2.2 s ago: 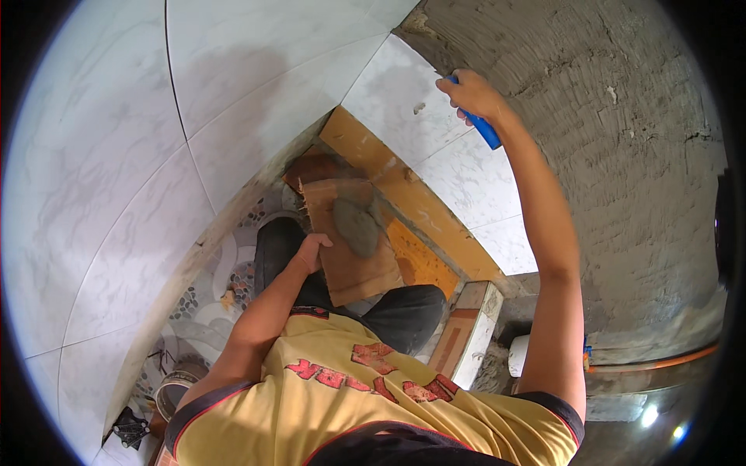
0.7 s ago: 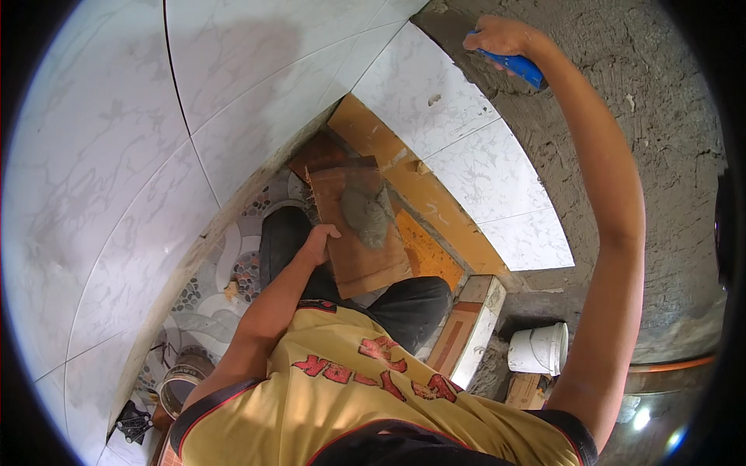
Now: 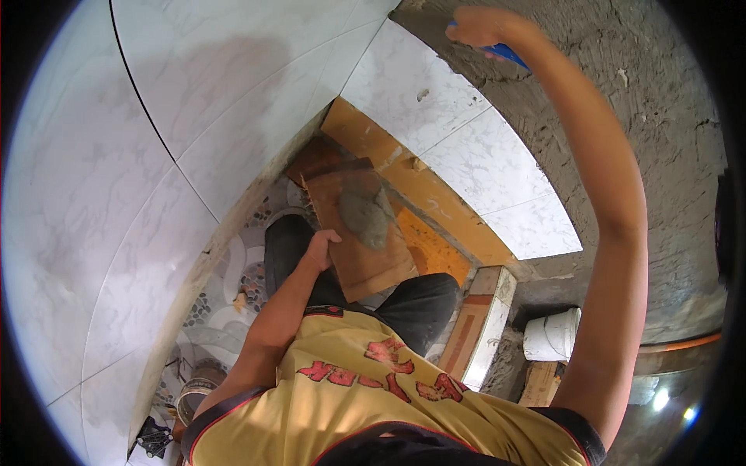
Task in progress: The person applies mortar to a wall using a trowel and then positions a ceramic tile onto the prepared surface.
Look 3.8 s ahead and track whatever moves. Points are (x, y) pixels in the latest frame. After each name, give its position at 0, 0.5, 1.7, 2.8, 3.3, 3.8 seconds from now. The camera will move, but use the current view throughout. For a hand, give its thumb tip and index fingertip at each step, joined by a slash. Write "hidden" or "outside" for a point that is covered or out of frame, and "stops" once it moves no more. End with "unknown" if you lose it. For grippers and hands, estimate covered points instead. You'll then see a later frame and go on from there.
blue-handled trowel: (457, 28) (484, 41) (536, 128) (513, 227) (469, 139) (378, 62)
wooden mortar board: (359, 230) (358, 229) (352, 236) (416, 234) (350, 222) (341, 234)
left hand: (337, 235)/(346, 230) (334, 235)/(344, 231) (331, 236)/(344, 228) (379, 209)/(402, 201) (325, 231)/(342, 219) (323, 242)/(338, 233)
right hand: (458, 36)/(478, 44) (456, 32)/(467, 38) (532, 146)/(541, 152) (530, 219)/(521, 230) (465, 146)/(460, 148) (364, 52)/(358, 62)

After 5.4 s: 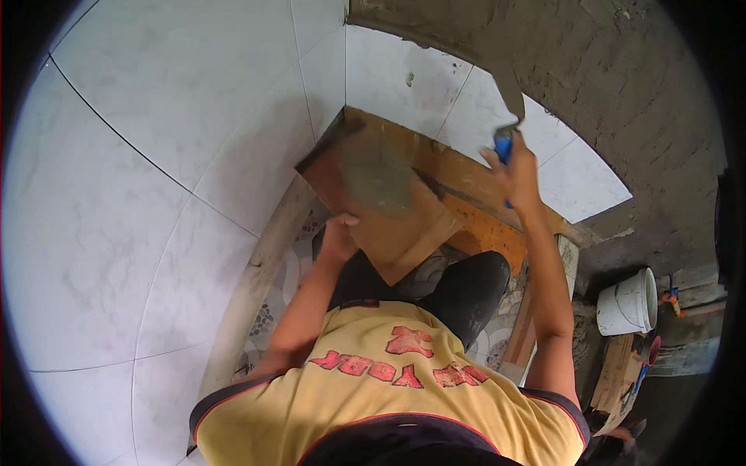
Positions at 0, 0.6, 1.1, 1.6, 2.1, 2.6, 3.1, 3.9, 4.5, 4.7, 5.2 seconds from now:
blue-handled trowel: (505, 130) (352, 75) (364, 68) (385, 63) (488, 68) (549, 106) (556, 119) (447, 52) (536, 79) (550, 108) (544, 103)
wooden mortar board: (378, 200) (383, 229) stops
left hand: (354, 218)/(372, 200) (366, 235)/(377, 224) (368, 235)/(379, 224) (369, 234)/(382, 224) (368, 234)/(380, 222) (368, 235)/(382, 221) (370, 233)/(382, 219) (362, 232)/(374, 221) stops
right hand: (486, 148)/(501, 140) (339, 90)/(358, 86) (355, 81)/(373, 74) (381, 75)/(394, 73) (497, 82)/(499, 77) (555, 121)/(560, 120) (548, 126)/(550, 129) (436, 60)/(454, 59) (526, 84)/(542, 80) (539, 111)/(552, 114) (536, 105)/(541, 113)

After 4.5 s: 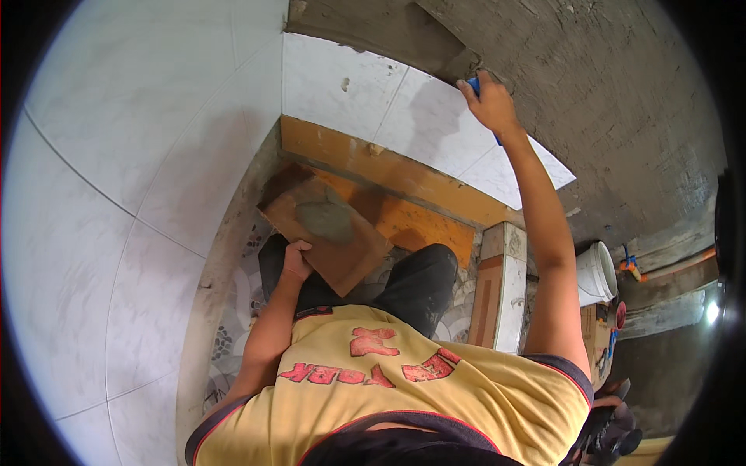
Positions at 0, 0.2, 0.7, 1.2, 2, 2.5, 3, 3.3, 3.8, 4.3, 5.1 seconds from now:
blue-handled trowel: (472, 77) (486, 103) (480, 99) (480, 105) (447, 73) (369, 97) (446, 145) (449, 183) (498, 123) (513, 106) (501, 69)
wooden mortar board: (325, 232) (326, 230) (327, 233) (327, 232) (333, 234) (326, 230) (355, 214) (363, 214) (349, 213) (340, 239) (341, 243)
left hand: (307, 243)/(317, 230) (308, 241)/(317, 227) (309, 243)/(319, 231) (308, 242)/(317, 229) (315, 242)/(326, 231) (309, 242)/(319, 228) (318, 212)/(333, 198) (313, 199)/(333, 186) (314, 218)/(327, 198) (313, 247)/(325, 231) (316, 252)/(330, 242)
right hand: (461, 82)/(478, 77) (475, 107)/(488, 109) (471, 102)/(477, 109) (480, 104)/(480, 116) (442, 82)/(455, 76) (359, 119)/(377, 105) (449, 144)/(442, 149) (458, 176)/(448, 191) (501, 141)/(507, 130) (517, 111)/(524, 105) (505, 70)/(532, 81)

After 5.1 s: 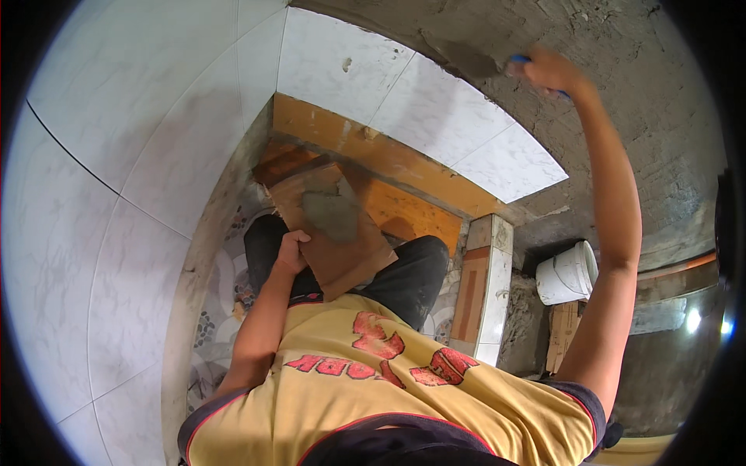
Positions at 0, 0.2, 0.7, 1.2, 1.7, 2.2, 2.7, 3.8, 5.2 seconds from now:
blue-handled trowel: (511, 64) (452, 20) outside (429, 13) (470, 39) (505, 66) (563, 125) (534, 181) (533, 230)
wooden mortar board: (331, 227) (338, 227) (330, 224) (331, 226) (322, 227) (329, 229) (356, 217) (453, 225) (472, 215)
left hand: (305, 236)/(319, 226) (311, 231)/(325, 222) (306, 232)/(318, 222) (306, 233)/(318, 224) (300, 235)/(311, 224) (306, 235)/(318, 220) (329, 215)/(345, 203) (415, 215)/(429, 196) (452, 225)/(455, 213)
right hand: (515, 65)/(539, 80) (452, 19)/(468, 22) outside outside (415, 4)/(415, 2) (516, 78)/(519, 72) (571, 129)/(575, 121) (531, 201)/(532, 193) (533, 244)/(530, 245)

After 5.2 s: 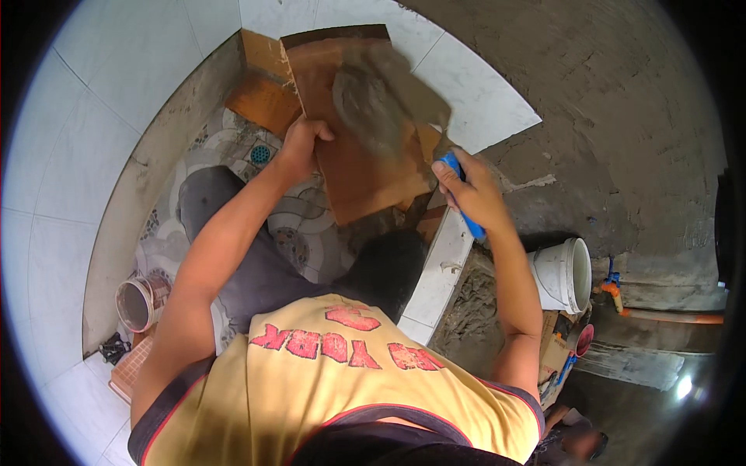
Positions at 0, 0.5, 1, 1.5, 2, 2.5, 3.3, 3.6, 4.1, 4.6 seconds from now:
blue-handled trowel: (443, 149) (453, 166) (463, 135) (418, 151) (438, 80) (439, 30) (450, 18) (465, 30) (498, 51) (528, 79)
wooden mortar board: (361, 122) (370, 116) (378, 94) (339, 129) (361, 111) (321, 88) (341, 96) (337, 100) (351, 103) (361, 92)
left hand: (327, 127)/(340, 118) (329, 98)/(347, 94) (336, 82)/(349, 75) (321, 152)/(322, 128) (324, 135)/(334, 109) (288, 87)/(305, 77) (309, 94)/(317, 87) (311, 94)/(318, 87) (312, 98)/(322, 90) (329, 93)/(338, 87)
right hand: (435, 164)/(443, 173) (449, 187)/(465, 182) (457, 156)/(471, 145) (415, 160)/(418, 179) (429, 106)/(445, 97) (433, 40)/(452, 43) (445, 18)/(459, 21) (458, 33)/(474, 38) (493, 52)/(501, 58) (515, 81)/(527, 86)

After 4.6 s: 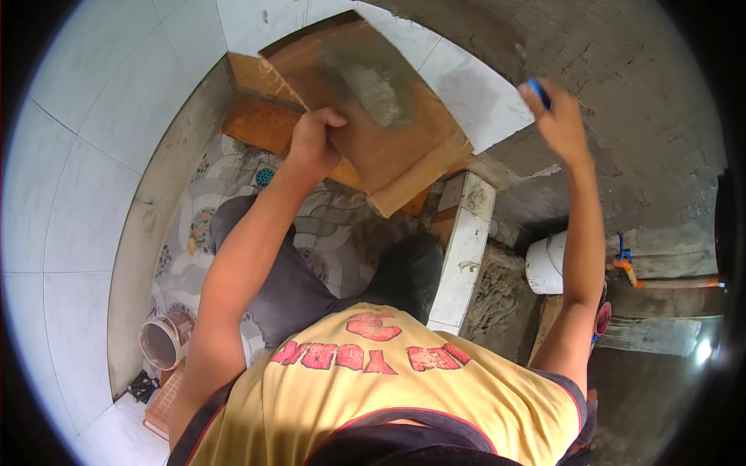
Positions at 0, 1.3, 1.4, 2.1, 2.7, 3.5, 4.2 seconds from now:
blue-handled trowel: (530, 82) (500, 52) (499, 54) (474, 120) (531, 97) (533, 83) (485, 150)
wooden mortar board: (368, 111) (365, 117) (366, 117) (376, 105) (385, 123) (380, 122) (393, 99)
left hand: (336, 116)/(344, 108) (339, 120)/(349, 108) (339, 120)/(349, 108) (357, 117)/(367, 106) (349, 130)/(361, 117) (347, 126)/(359, 117) (380, 146)/(391, 126)
right hand: (519, 87)/(529, 87) (496, 56)/(508, 50) (496, 57)/(508, 51) (476, 138)/(485, 132) (526, 105)/(539, 105) (529, 90)/(542, 88) (478, 168)/(493, 153)

